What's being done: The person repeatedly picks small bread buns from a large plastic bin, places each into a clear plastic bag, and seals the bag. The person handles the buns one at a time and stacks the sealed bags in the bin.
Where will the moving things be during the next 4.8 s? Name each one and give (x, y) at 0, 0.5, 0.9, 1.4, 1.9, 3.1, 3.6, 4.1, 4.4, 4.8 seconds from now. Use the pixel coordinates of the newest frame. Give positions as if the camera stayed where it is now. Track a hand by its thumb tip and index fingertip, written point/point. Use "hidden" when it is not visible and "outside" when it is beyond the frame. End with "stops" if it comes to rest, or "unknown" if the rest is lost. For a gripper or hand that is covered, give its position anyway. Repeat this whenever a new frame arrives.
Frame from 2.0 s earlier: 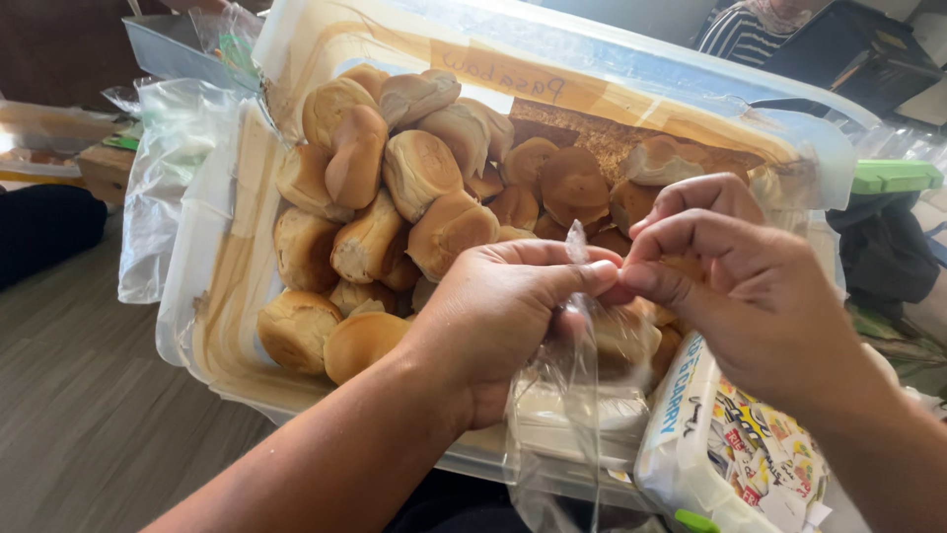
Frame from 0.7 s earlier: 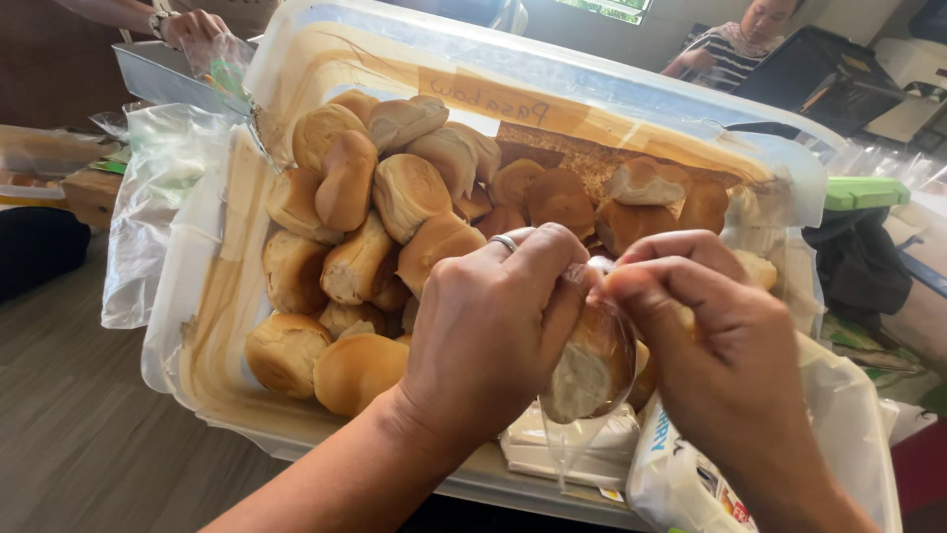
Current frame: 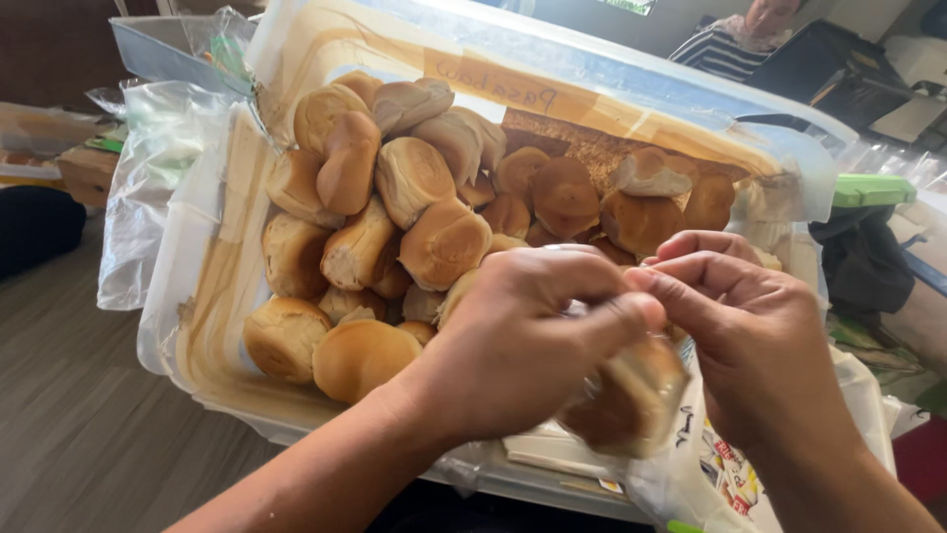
bun wrapped in clear plastic: (621, 397) (569, 387) (615, 414) (620, 359) (642, 369) (616, 376) (635, 349) (713, 471) hidden hidden
clear plastic bag: (462, 466) (451, 469) (485, 459) (513, 433) (565, 449) hidden (503, 473) (509, 408) (487, 422) (583, 375)
left hand: (645, 308)/(632, 324) (608, 318)/(577, 310) (626, 312)/(625, 336) (627, 295)/(619, 316) (634, 304)/(609, 315) (638, 284)/(636, 235) (631, 317)/(633, 272) (558, 299)/(558, 278) (526, 319)/(542, 286) (599, 312)/(638, 219)
right hand: (654, 286)/(644, 287) (600, 295)/(592, 302) (643, 291)/(608, 258) (635, 297)/(648, 298) (646, 332)/(647, 311) (674, 287)/(633, 279) (677, 291)/(668, 291) (685, 399)/(651, 371) (683, 226)/(672, 192) (651, 275)/(606, 240)

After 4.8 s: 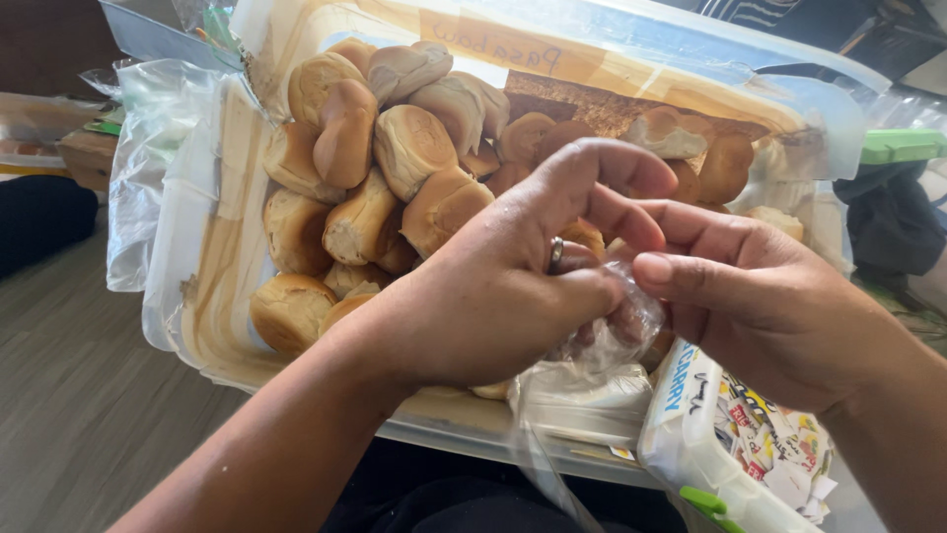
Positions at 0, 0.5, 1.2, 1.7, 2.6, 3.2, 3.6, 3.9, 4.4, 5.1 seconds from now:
clear plastic bag: (584, 355) (646, 324) (672, 319) (676, 390) (710, 386) (709, 350) (624, 365) (560, 380) (528, 335) (556, 318)
bread bun with torn side: (669, 133) (669, 133) (669, 133) (669, 133) (669, 133) (669, 133) (669, 133) (669, 133) (654, 143) (720, 92)
left hand: (600, 290)/(643, 188) (647, 224)/(644, 247) (640, 240)/(662, 264) (615, 231)/(650, 276) (553, 247)/(585, 276) (536, 219)/(554, 282) (533, 232)/(570, 272) (527, 331)/(491, 344) (460, 335)/(464, 335) (502, 323)/(509, 317)
right hand: (658, 250)/(609, 213) (721, 245)/(693, 255) (815, 267)/(774, 316) (822, 369)/(740, 386) (749, 361)/(685, 381) (751, 339)/(717, 347) (817, 388)/(756, 411) (611, 486)/(620, 463) (637, 182)/(631, 137) (724, 67)/(751, 61)

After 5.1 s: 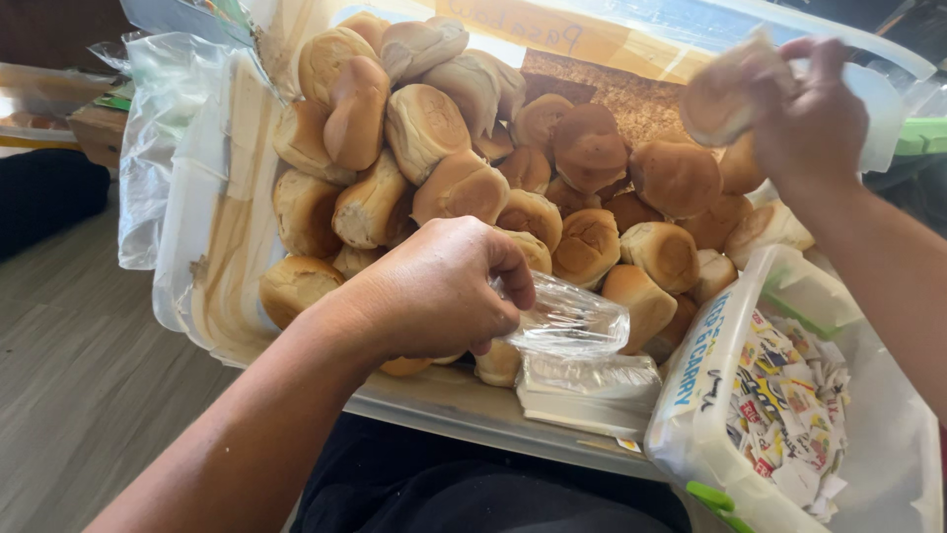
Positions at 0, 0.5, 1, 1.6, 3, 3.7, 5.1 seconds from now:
clear plastic bag: (565, 318) (570, 305) (592, 338) (563, 347) (602, 331) (599, 322) (637, 288)
bread bun with torn side: (735, 92) (598, 235) (603, 286) (528, 360) (583, 342) (578, 333) (623, 319)
small paper label: hidden hidden hidden hidden (768, 300) (586, 362) hidden
left hand: (510, 322)/(517, 316) (531, 298)/(542, 273) (567, 330)/(567, 269) (601, 296)/(603, 260) (655, 246)/(653, 247) (665, 234)/(666, 242) (602, 242)/(590, 256)
right hand: (741, 66)/(768, 60) (628, 274)/(610, 182) (616, 323)/(600, 233) (612, 330)/(582, 324) (785, 305)/(781, 299) (630, 311)/(607, 292) (688, 238)/(658, 244)

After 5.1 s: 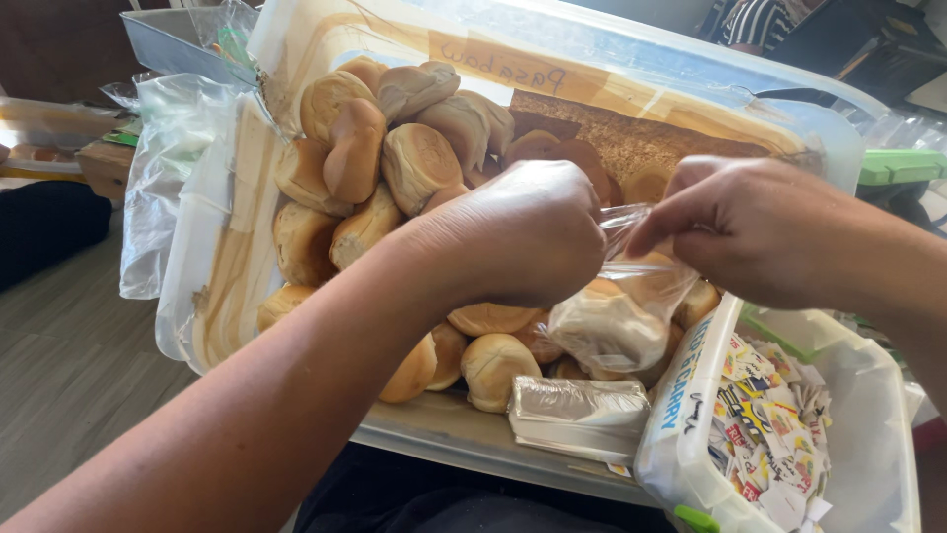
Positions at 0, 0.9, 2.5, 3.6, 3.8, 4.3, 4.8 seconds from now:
clear plastic bag: (621, 296) (608, 328) hidden hidden (617, 332) (596, 394) (628, 367)
bread bun with torn side: (607, 326) (590, 377) hidden hidden (617, 341) (593, 411) (627, 376)
left hand: (586, 252)/(575, 266) (583, 267)/(548, 267) unknown
right hand: (669, 247)/(642, 254) (689, 298)/(676, 296) (702, 167)/(720, 138) (582, 296)/(612, 278) (605, 267)/(627, 253) (610, 343)/(588, 305) (662, 307)/(652, 274)

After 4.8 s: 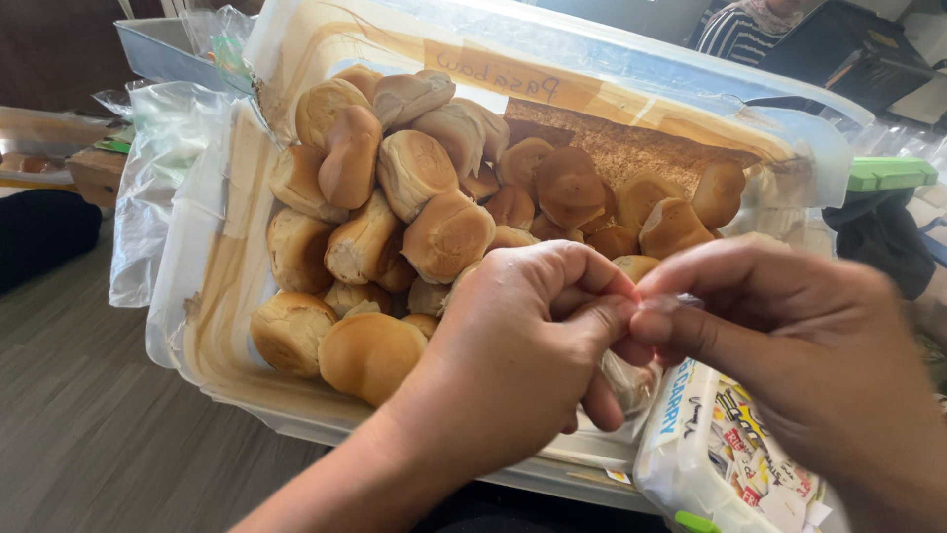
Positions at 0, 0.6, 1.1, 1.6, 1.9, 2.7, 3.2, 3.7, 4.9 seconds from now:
clear plastic bag: (629, 373) (643, 422) (617, 383) (644, 413) (619, 421) (572, 397) (627, 327) (605, 394) (601, 416)
bread bun with torn side: (627, 382) (645, 431) (617, 389) (646, 425) (619, 430) (573, 406) (627, 331) (604, 405) (602, 423)
left hand: (624, 306)/(634, 318) (626, 345)/(640, 363) (592, 315)/(594, 325) (614, 347)/(621, 350) (609, 365)/(618, 354) (584, 321)/(579, 300) (643, 364)/(609, 374) (607, 346)/(584, 364) (607, 326)/(598, 367)
right hand: (663, 314)/(652, 282) (645, 307)/(646, 262) (629, 341)/(633, 337) (659, 360)/(614, 323) (626, 354)/(604, 335) (619, 320)/(585, 322) (675, 278)/(664, 277) (622, 317)/(614, 322) (614, 336)/(619, 327)

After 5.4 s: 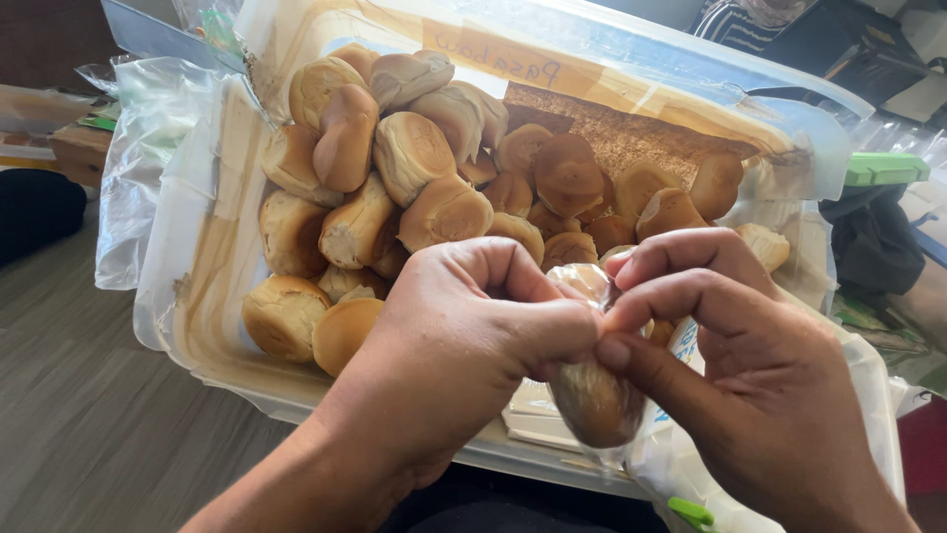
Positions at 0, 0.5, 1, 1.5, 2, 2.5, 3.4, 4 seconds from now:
clear plastic bag: (595, 370) (626, 412) (624, 378) (650, 384) (632, 339) (641, 336) (627, 397) hidden
bread bun with torn side: (595, 382) (626, 416) (624, 383) (650, 389) (632, 350) (644, 349) (628, 408) hidden
left hand: (596, 324)/(566, 326) (617, 332)/(598, 279) (617, 295)/(618, 267) (643, 310)/(641, 280) (603, 323)/(597, 311) (636, 327)/(594, 343) (525, 258)/(498, 275) (640, 433)/(626, 403)
right hand: (604, 341)/(611, 319) (623, 376)/(605, 334) (655, 305)/(608, 305) (667, 309)/(639, 304) (665, 292)/(647, 290) (666, 280)/(651, 280) (640, 345)/(589, 319) (730, 330)/(707, 294)

